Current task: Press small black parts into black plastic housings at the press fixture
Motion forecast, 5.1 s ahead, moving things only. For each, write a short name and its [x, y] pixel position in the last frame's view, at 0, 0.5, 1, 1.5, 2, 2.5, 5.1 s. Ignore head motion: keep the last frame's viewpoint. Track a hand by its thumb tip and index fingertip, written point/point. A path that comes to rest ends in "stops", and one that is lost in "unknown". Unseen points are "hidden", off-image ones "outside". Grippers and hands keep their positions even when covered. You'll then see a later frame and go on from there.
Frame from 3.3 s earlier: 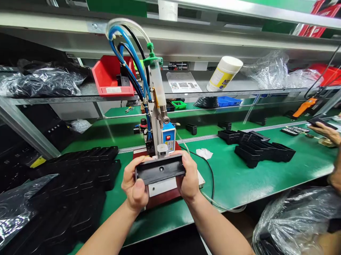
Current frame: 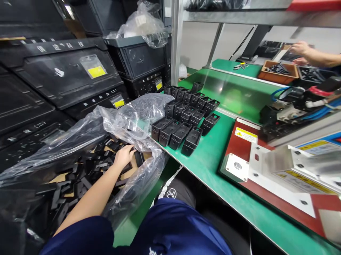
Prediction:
ribbed black plastic bracket: hidden [190, 196] [251, 251] outside outside outside outside
left hand: [134, 151]/[134, 148] [180, 166]/[179, 164] [237, 203]/[235, 199] [244, 217]/[232, 212] [287, 222]/outside outside [192, 162]/[188, 160]

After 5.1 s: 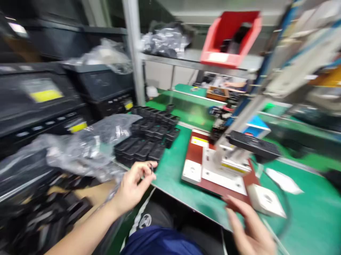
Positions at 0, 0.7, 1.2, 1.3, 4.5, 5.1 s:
ribbed black plastic bracket: [253, 145] [253, 145] [246, 142] [250, 142] [268, 150] [268, 150]
small black part: [151, 168] [272, 147] hidden hidden hidden hidden
left hand: [151, 175]/[148, 174] [215, 209]/[213, 192] [207, 206]/[214, 195] [209, 206]/[217, 198] unknown
right hand: [230, 214]/[229, 201] [280, 154]/[269, 147] [246, 150]/[246, 138] [252, 151]/[253, 138] unknown

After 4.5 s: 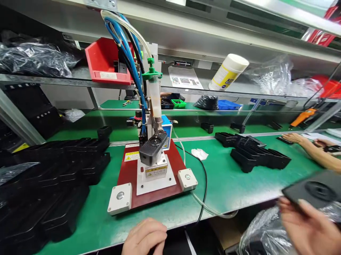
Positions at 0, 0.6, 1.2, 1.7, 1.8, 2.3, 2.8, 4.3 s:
black plastic housing: hidden [155, 220] [156, 228] [160, 237] [162, 235] [152, 139] stops

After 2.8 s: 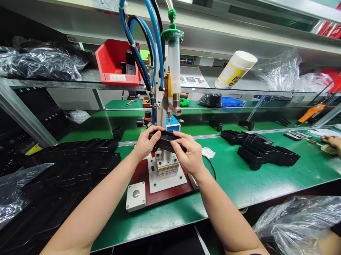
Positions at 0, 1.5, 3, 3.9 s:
ribbed black plastic bracket: [167, 145] [167, 145] [135, 194] hidden
black plastic housing: [167, 140] [167, 139] [133, 188] [115, 144]
left hand: [161, 132]/[163, 131] [147, 128]/[157, 129] [121, 207]/[114, 192] [127, 142]/[121, 142]
right hand: [173, 142]/[171, 144] [182, 132]/[180, 142] [197, 214]/[179, 183] [202, 210]/[198, 207]

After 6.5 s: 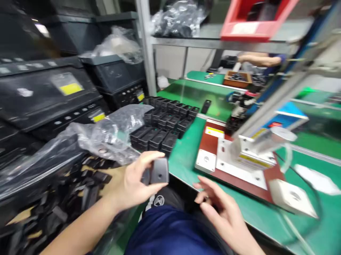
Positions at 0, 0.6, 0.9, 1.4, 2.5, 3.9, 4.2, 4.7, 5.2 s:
ribbed black plastic bracket: [159, 172] [232, 235] [229, 240] [241, 230] [288, 133] [274, 132] stops
left hand: [163, 180]/[159, 156] [218, 232]/[249, 231] [220, 250]/[253, 251] [213, 222]/[249, 240] [281, 115]/[280, 116] unknown
right hand: [199, 202]/[198, 179] [268, 244]/[232, 202] [249, 234]/[217, 205] [276, 243]/[251, 203] [313, 142]/[321, 133] unknown

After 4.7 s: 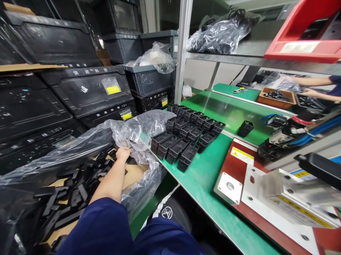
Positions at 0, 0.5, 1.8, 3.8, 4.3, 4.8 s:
ribbed black plastic bracket: [324, 170] [324, 170] [337, 179] outside stops
left hand: [130, 146]/[128, 149] [182, 172]/[184, 173] [249, 225]/[261, 230] unknown

